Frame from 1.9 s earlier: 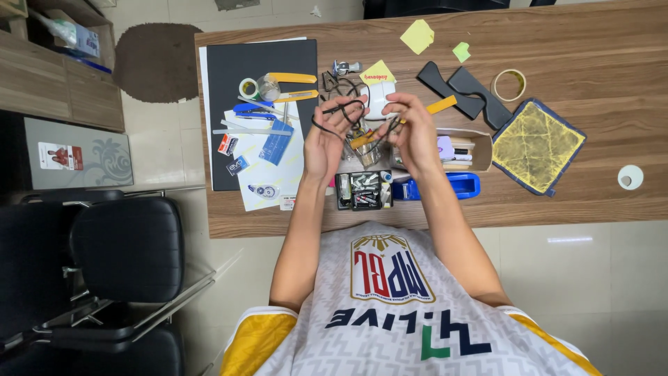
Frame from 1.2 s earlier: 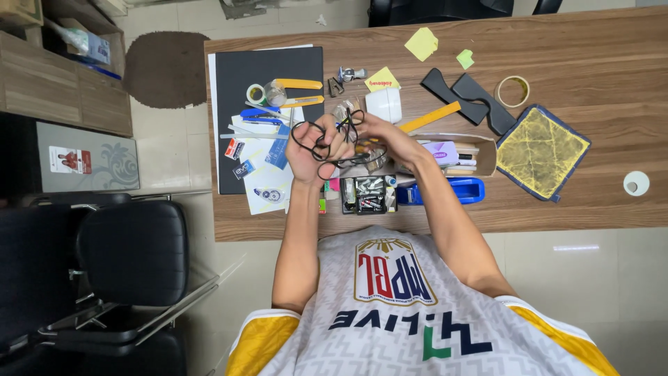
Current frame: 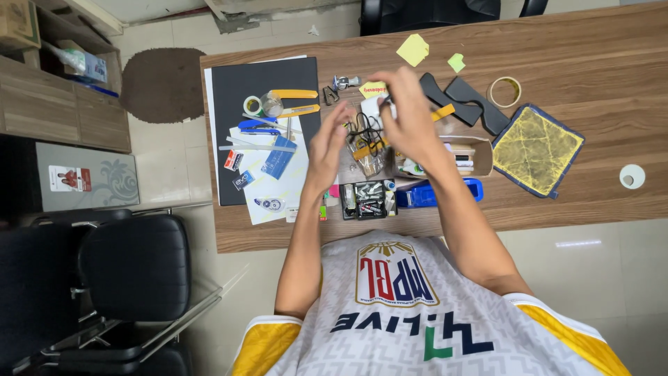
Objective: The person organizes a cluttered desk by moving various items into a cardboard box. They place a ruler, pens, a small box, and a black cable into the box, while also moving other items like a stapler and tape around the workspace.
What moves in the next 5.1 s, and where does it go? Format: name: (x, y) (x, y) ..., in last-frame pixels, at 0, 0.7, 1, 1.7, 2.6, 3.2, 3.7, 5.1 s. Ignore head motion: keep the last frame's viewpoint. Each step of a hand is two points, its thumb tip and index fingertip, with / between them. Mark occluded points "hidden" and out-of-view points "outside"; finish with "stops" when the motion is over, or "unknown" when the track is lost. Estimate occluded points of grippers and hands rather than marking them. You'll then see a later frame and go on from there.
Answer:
black cable: (363, 129) (351, 132) (353, 134) (353, 143) (369, 142) (365, 128) (366, 123) (371, 123)
left hand: (343, 126)/(342, 101) (326, 120)/(339, 110) (327, 123)/(339, 119) (311, 129)/(316, 122) (362, 147)/(369, 140) (360, 144)/(359, 141) (345, 139)/(343, 130) (338, 128)/(340, 118)
right hand: (385, 103)/(374, 79) (405, 133)/(403, 128) (403, 104)/(393, 113) (455, 81)/(435, 75) (417, 86)/(393, 73) (388, 116)/(355, 104) (454, 82)/(440, 35) (432, 103)/(415, 84)

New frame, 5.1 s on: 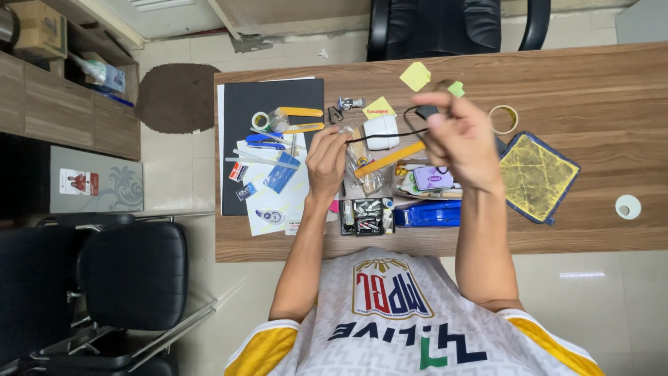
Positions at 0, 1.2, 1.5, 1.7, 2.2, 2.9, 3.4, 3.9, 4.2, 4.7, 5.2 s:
black cable: (376, 136) (363, 123) (387, 119) (435, 105) (355, 144) (358, 129) (369, 141) (389, 144) (383, 120) (361, 163) (360, 166)
left hand: (344, 140)/(346, 131) (360, 133)/(355, 115) (357, 147)/(357, 144) (342, 158)/(346, 152) (337, 149)/(342, 143) (345, 140)/(337, 115) (380, 150)/(389, 136) (379, 163)/(377, 158) (376, 159)/(371, 157) (359, 147)/(359, 140) (368, 138)/(373, 133)
right hand: (433, 119)/(418, 101) (381, 100)/(372, 111) (452, 63)/(441, 76) (567, 26)/(542, 51) (384, 125)/(389, 140) (358, 135)/(359, 131) (393, 112)/(382, 101) (419, 85)/(425, 62) (378, 115)/(368, 98) (357, 175)/(353, 183) (353, 178)/(344, 190)

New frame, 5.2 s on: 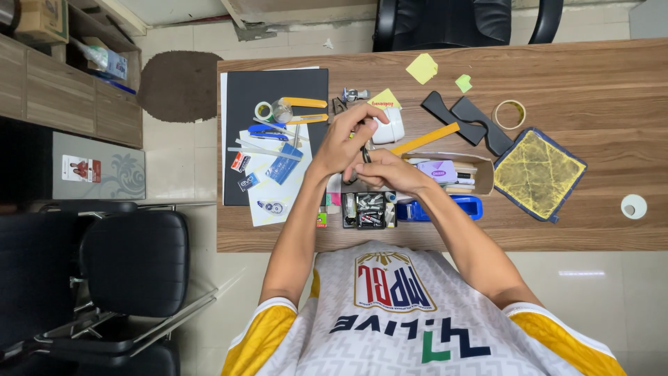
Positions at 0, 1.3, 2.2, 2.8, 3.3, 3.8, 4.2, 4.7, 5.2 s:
black cable: (365, 155) (372, 152) (364, 144) (408, 96) (388, 129) (382, 133) (402, 112) (404, 103) (385, 136)
left hand: (374, 126)/(380, 121) (378, 121)/(383, 114) (354, 116)/(362, 108) (371, 147)/(374, 142) (384, 142)/(385, 134) (360, 137)/(366, 127) (374, 138)/(376, 124) (368, 157)/(373, 145) (364, 132)/(371, 124)
right hand: (357, 167)/(349, 180) (373, 164)/(395, 180) (374, 146)/(385, 176) (384, 112)/(379, 90) (375, 143)/(361, 149) (370, 140)/(380, 151) (409, 99)/(388, 96) (374, 112)/(378, 74) (375, 147)/(367, 169)

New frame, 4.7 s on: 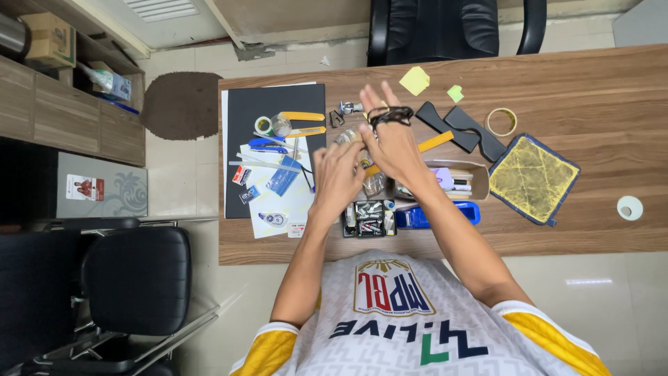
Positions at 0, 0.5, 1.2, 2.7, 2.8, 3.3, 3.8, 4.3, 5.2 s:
black cable: (390, 116) (374, 148) (431, 93) (374, 149) (383, 127) (394, 113) (368, 164) (386, 140) (370, 156)
left hand: (359, 169)/(364, 157) (354, 145)/(360, 137) (364, 158)/(367, 155) (349, 146)/(357, 130) (361, 157)/(367, 146) (351, 157)/(356, 149) (346, 133)/(352, 130) (368, 153)/(373, 139) (361, 155)/(358, 149)
right hand: (362, 125)/(364, 90) (364, 159)/(358, 180) (434, 77)/(430, 48) (372, 158)/(371, 171) (393, 119)/(382, 137) (375, 126)/(372, 91) (360, 181)/(376, 191) (387, 125)/(365, 119) (365, 155)/(357, 176)

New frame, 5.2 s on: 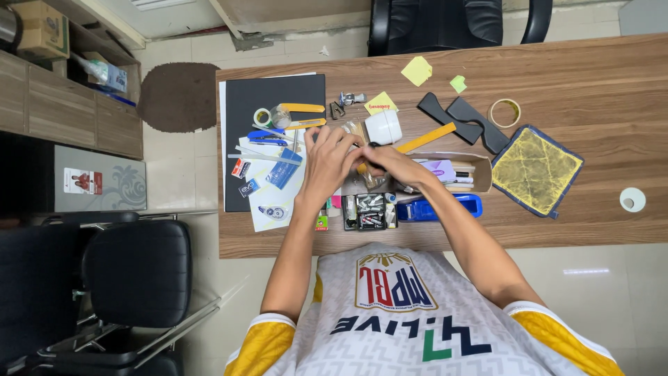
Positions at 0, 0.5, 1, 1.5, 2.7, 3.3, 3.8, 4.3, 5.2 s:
black cable: (371, 149) (374, 166) (382, 152) (382, 147) (377, 151) (377, 146) (379, 137) (375, 142) (356, 140)
left hand: (361, 149)/(358, 144) (358, 142)/(360, 137) (363, 148)/(370, 142) (375, 158)/(378, 138) (368, 155)/(364, 144) (370, 147)/(368, 137) (365, 141)/(365, 127) (362, 146)/(357, 136) (356, 142)/(344, 140)
right hand: (365, 149)/(358, 170) (378, 166)/(383, 176) (394, 145)/(397, 158) (395, 144)/(397, 157) (372, 162)/(371, 165) (368, 160)/(370, 159) (369, 138)/(384, 131) (376, 143)/(392, 143) (400, 146)/(376, 133)

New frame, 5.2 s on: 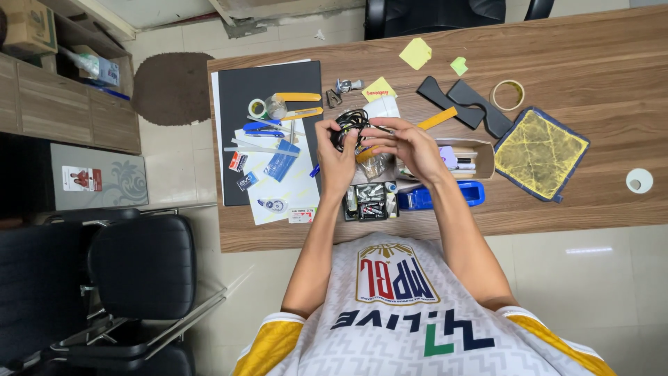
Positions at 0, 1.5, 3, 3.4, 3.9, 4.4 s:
black cable: (352, 128) (370, 133) (370, 140) (360, 137) (364, 135) (366, 134)
left hand: (352, 130)/(339, 128) (370, 144)/(367, 130) (363, 137)/(360, 128) (352, 135)/(352, 130) (359, 134)/(352, 115) (363, 137)/(358, 114)
right hand: (397, 133)/(372, 121) (369, 141)/(372, 123) (379, 152)/(369, 144) (373, 154)/(372, 155) (379, 151)/(372, 151) (377, 134)/(370, 134)

